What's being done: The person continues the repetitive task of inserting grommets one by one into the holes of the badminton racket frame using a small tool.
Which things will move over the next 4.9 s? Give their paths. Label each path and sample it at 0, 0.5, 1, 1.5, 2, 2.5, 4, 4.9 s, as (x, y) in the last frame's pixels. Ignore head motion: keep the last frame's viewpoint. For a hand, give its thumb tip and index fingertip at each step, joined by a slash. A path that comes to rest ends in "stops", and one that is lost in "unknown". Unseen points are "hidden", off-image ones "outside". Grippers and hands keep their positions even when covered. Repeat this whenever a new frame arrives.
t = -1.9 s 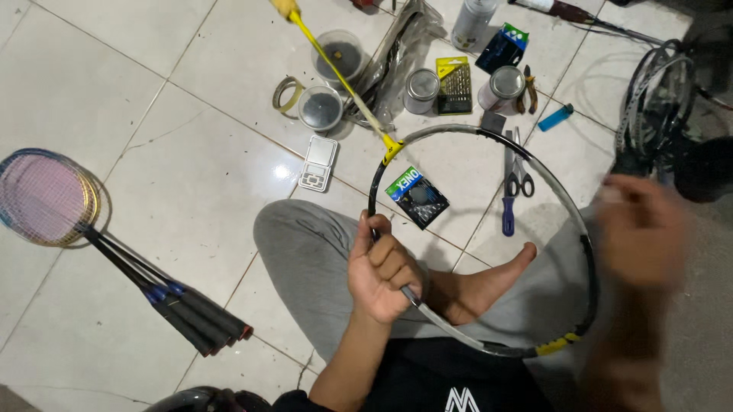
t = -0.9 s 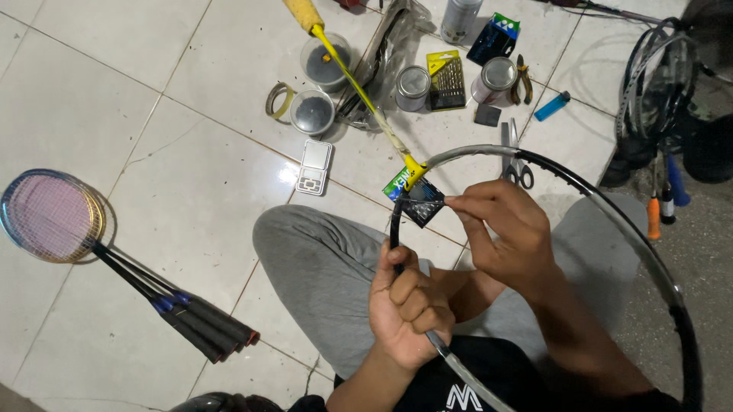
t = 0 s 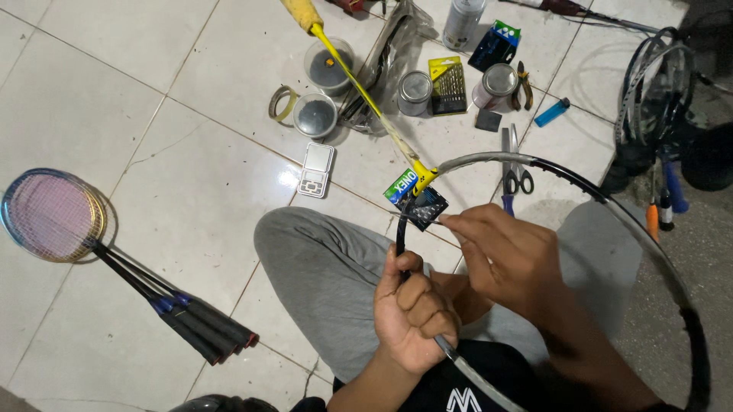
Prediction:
yellow and black unstrung badminton racket: (424, 176) (425, 177) (424, 177) (428, 177) (435, 176) (435, 172) (468, 174) (467, 177)
thin metal awl tool: (435, 221) (433, 219) (439, 222) (442, 222) (446, 222) (444, 225) (481, 229) (486, 224)
left hand: (391, 251)/(399, 266) (392, 252)/(400, 267) (391, 253)/(398, 270) (395, 252)/(403, 269) (398, 253)/(412, 268) (397, 250)/(413, 263) (433, 257)/(434, 257) (429, 263)/(444, 258)
right hand: (467, 224)/(442, 220) (456, 218)/(442, 216) (465, 217)/(453, 223) (470, 221)/(453, 223) (469, 222)/(455, 226) (468, 228)/(456, 227) (507, 234)/(499, 233) (516, 237)/(506, 229)

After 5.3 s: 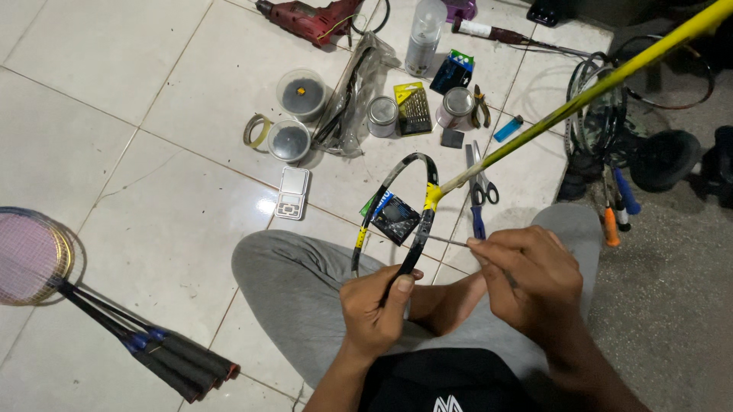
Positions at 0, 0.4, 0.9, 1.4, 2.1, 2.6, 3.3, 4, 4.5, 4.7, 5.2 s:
yellow and black unstrung badminton racket: (434, 195) (433, 196) (435, 196) (437, 197) (407, 165) (494, 158) (575, 218) (565, 225) stops
thin metal awl tool: (456, 243) (452, 249) (451, 249) (455, 247) (484, 225) (568, 167) (719, 170) (634, 145) (540, 168) (528, 167) (459, 186)
left hand: (405, 278)/(420, 276) (406, 279)/(419, 277) (407, 280)/(421, 276) (409, 280)/(423, 276) (389, 237)/(388, 236) (470, 202)/(459, 199) (558, 241)/(561, 234) (488, 295)/(487, 277) (553, 308)/(519, 307) (540, 310)/(506, 301) (502, 313)/(481, 292)
right hand: (483, 252)/(471, 244) (484, 260)/(465, 250) (483, 260)/(465, 250) (487, 255)/(469, 247) (489, 228)/(486, 228) (578, 168)/(567, 161) outside/(717, 170) (641, 155)/(608, 154) (535, 175)/(523, 180) (526, 174)/(516, 181) (458, 195)/(459, 195)

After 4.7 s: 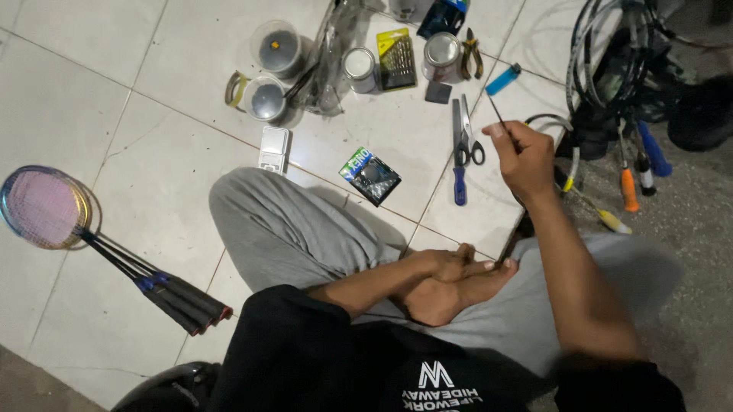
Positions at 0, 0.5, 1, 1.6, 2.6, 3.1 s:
thin metal awl tool: (499, 118) (429, 139) (404, 149) (426, 137) (401, 128) (448, 118)
black grommet strip: (300, 81) (300, 81) (300, 81) (302, 66) (381, 109) (457, 143)
left hand: (493, 267)/(477, 258) (472, 269)/(460, 249) (449, 271)/(451, 262) (288, 68)/(288, 75) (366, 165)/(372, 160) (375, 201)/(346, 154)
right hand: (496, 125)/(487, 134) (427, 149)/(431, 149) (417, 163)/(413, 153) (425, 150)/(431, 146) (391, 130)/(374, 134) (452, 128)/(437, 129)

